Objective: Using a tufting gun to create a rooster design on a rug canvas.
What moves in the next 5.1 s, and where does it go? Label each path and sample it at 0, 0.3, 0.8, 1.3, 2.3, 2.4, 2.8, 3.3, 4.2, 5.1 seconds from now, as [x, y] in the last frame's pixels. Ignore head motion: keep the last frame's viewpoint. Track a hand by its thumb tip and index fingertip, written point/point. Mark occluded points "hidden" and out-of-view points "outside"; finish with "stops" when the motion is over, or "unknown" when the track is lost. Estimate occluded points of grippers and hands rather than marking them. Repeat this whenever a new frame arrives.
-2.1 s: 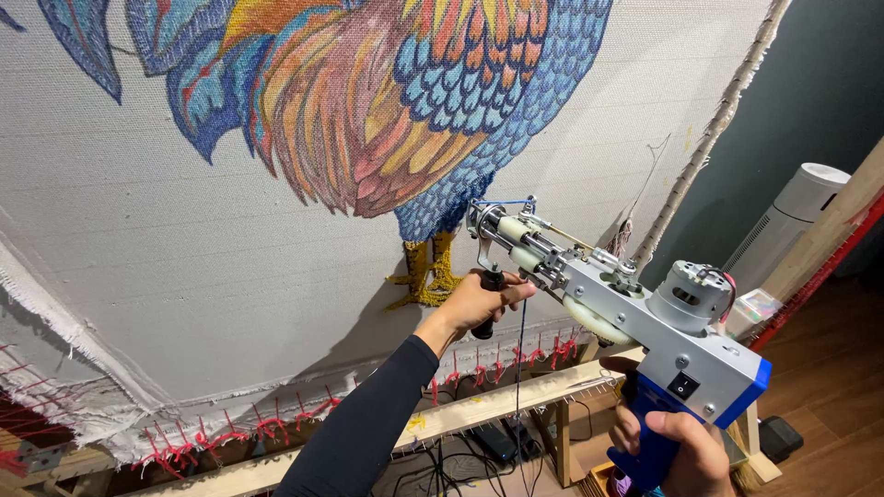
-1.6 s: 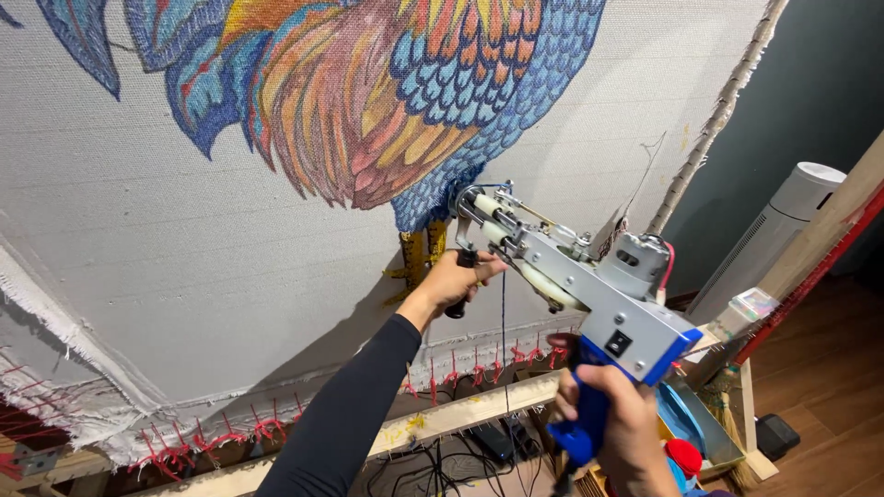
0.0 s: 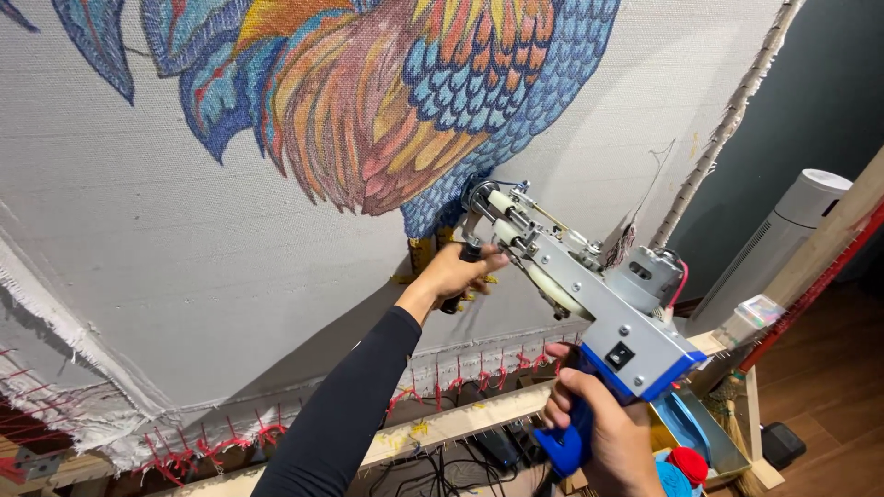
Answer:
silver and blue tufting gun: [594, 297] [640, 316] [677, 332] [691, 346] [667, 345] [669, 343] [665, 341] [637, 313] [634, 312] [580, 289]
left hand: [505, 261]/[500, 254] [537, 284]/[534, 283] [561, 273]/[561, 281] [479, 214]/[464, 207] [471, 205]/[463, 204] [470, 215]/[466, 215] [509, 266]/[495, 260] [538, 286]/[533, 280] [524, 297]/[520, 296] [514, 259]/[515, 254]
right hand: [568, 372]/[553, 354] [637, 411]/[625, 396] [678, 434]/[644, 429] [689, 456]/[651, 392] [666, 452]/[653, 463] [671, 450]/[637, 400] [664, 449]/[655, 465] [652, 411]/[635, 384] [649, 404]/[628, 375] [631, 365]/[639, 346]

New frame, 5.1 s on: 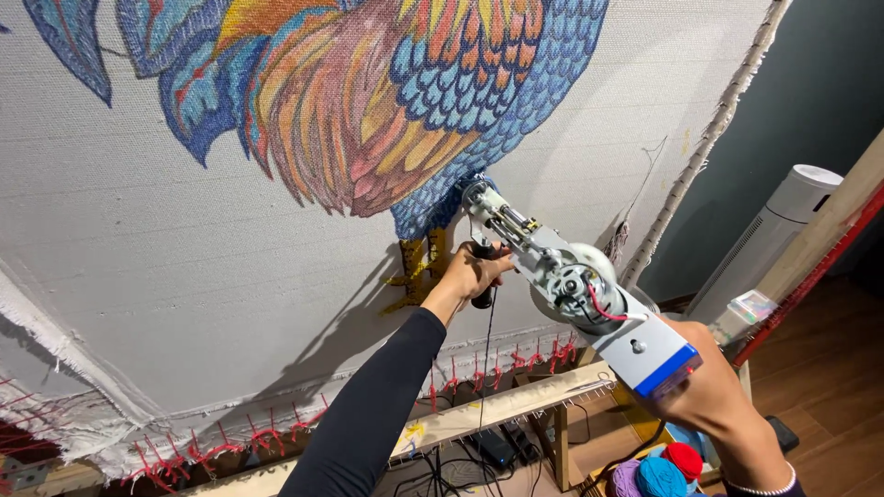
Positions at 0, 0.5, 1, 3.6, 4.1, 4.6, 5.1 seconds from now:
silver and blue tufting gun: [580, 293] [589, 291] [587, 283] [512, 350] [494, 329] [462, 322] [487, 331]
left hand: [513, 262]/[513, 257] [514, 257]/[511, 257] [498, 260]/[491, 257] [416, 378]/[406, 378] [402, 354]/[394, 351] [388, 370]/[385, 367] [418, 364]/[420, 364]
right hand: [633, 372]/[641, 351] [607, 371]/[611, 363] [578, 371]/[555, 353] unknown

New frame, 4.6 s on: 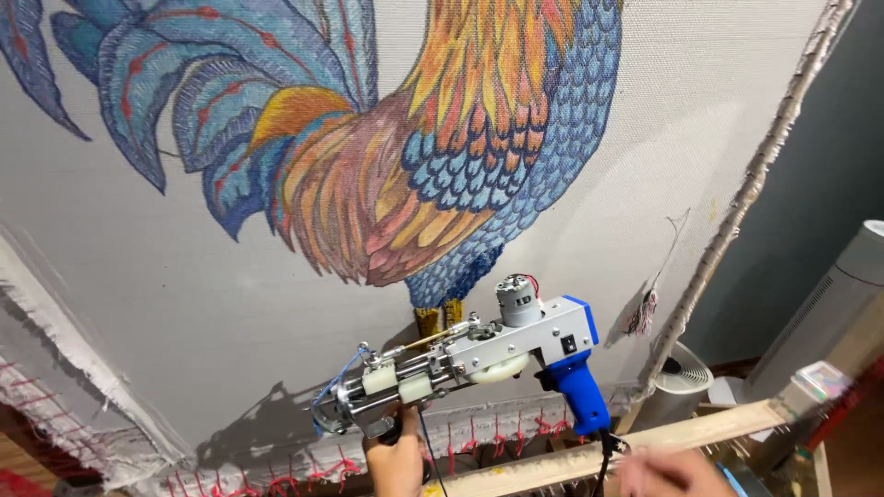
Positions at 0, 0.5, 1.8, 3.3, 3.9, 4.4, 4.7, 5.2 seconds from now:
silver and blue tufting gun: [483, 353] [510, 362] [507, 371] [503, 382] stops
left hand: [413, 407]/[409, 403] [444, 399]/[445, 400] [433, 407]/[423, 405] [434, 428]/[422, 420] [433, 427]/[421, 423] [437, 425]/[423, 418] [436, 424]/[412, 422] [437, 429]/[412, 427]
right hand: [636, 471]/[635, 456] [485, 261]/[500, 259] [488, 262]/[499, 262] [492, 261]/[500, 252] [480, 266]/[500, 262] [473, 242]/[483, 238] [480, 246]/[489, 246] [480, 248]/[491, 243]

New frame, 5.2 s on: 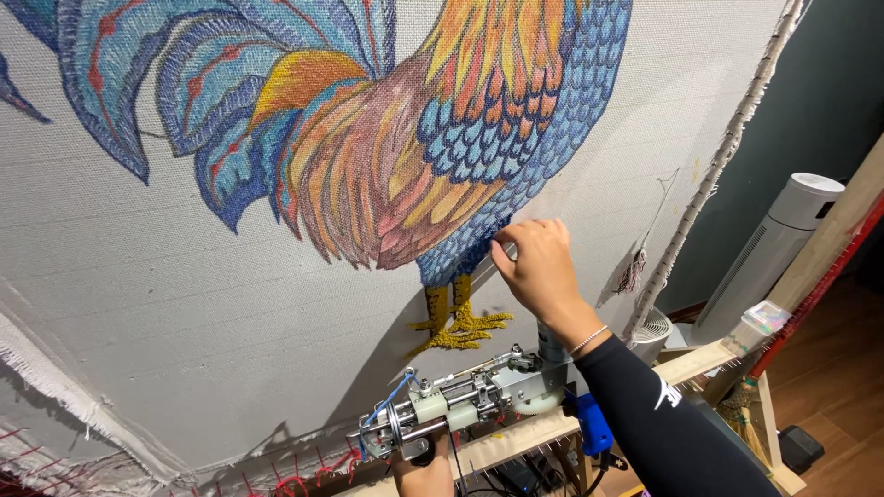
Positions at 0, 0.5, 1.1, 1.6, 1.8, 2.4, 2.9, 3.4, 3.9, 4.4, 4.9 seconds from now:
silver and blue tufting gun: [511, 387] [519, 381] [627, 367] [699, 357] [699, 343] [684, 330] [680, 330] [681, 330] [675, 327] [639, 320] [626, 317]
left hand: [442, 429]/[416, 427] [444, 424]/[431, 411] [519, 374]/[515, 369] [588, 334]/[590, 336] [582, 321]/[585, 323] [570, 324]/[568, 329] [572, 321]/[557, 330] [574, 322]/[552, 331] [575, 318]/[562, 324] [553, 292]/[535, 299] [543, 285]/[531, 289]
right hand: [489, 247]/[501, 242] [581, 271]/[578, 259] [701, 422]/[661, 409] [733, 428]/[734, 405] [735, 414]/[729, 397] [714, 399]/[712, 389] [711, 400]/[707, 390] [714, 400]/[709, 393] [704, 399]/[706, 390] [654, 397]/[660, 400] [642, 401]/[639, 385]

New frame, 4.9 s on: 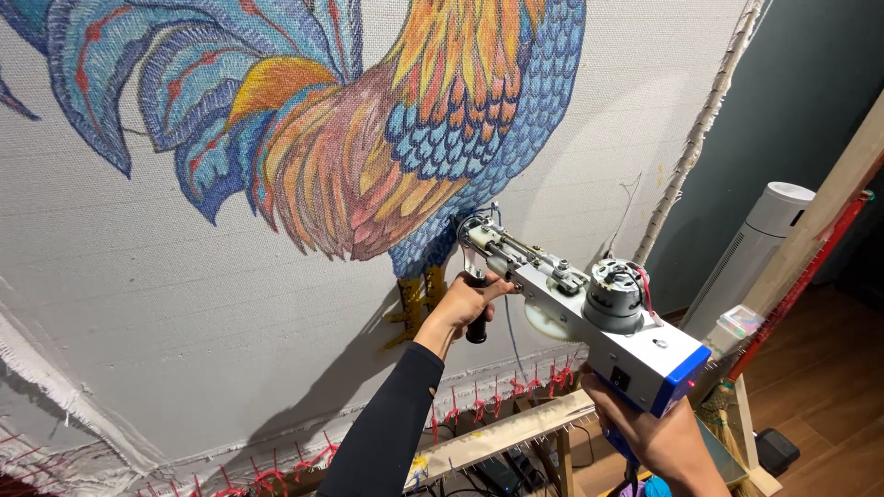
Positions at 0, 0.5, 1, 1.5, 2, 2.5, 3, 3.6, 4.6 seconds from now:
silver and blue tufting gun: [583, 312] [578, 310] [637, 328] [653, 328] [636, 326] [627, 319] [581, 306] [577, 307] [672, 323]
left hand: [510, 284]/[499, 289] [508, 281]/[500, 286] [546, 308]/[543, 312] [559, 301]/[531, 306] [544, 310]/[536, 317] [542, 315]/[525, 318] [509, 280]/[500, 277] [509, 277]/[507, 276] [558, 286]/[562, 296]
right hand: [593, 389]/[592, 375] [587, 387]/[586, 381] [661, 402]/[648, 383] [683, 402]/[667, 387] [663, 401]/[644, 382] [655, 393]/[641, 382] [586, 375]/[591, 382] [581, 372]/[585, 381] [691, 407]/[664, 382]

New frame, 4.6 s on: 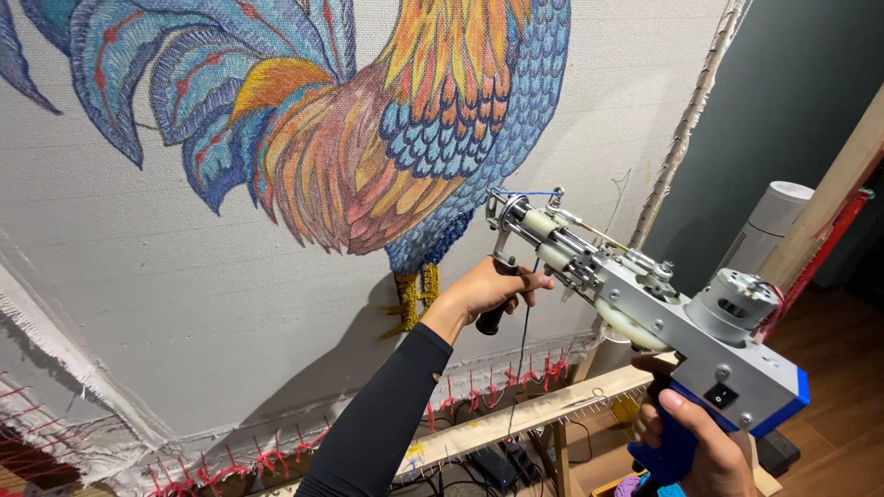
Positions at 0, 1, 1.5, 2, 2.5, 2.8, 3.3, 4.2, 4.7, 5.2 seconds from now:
silver and blue tufting gun: [652, 315] [544, 390] [579, 391] [601, 376] [620, 364] [626, 365] stops
left hand: [543, 278]/[548, 289] [436, 371]/[431, 371] [480, 360]/[481, 353] [427, 287]/[417, 279] [425, 275]/[418, 277] [423, 269]/[417, 272] [421, 275]/[413, 282] [421, 274]/[415, 279] stops

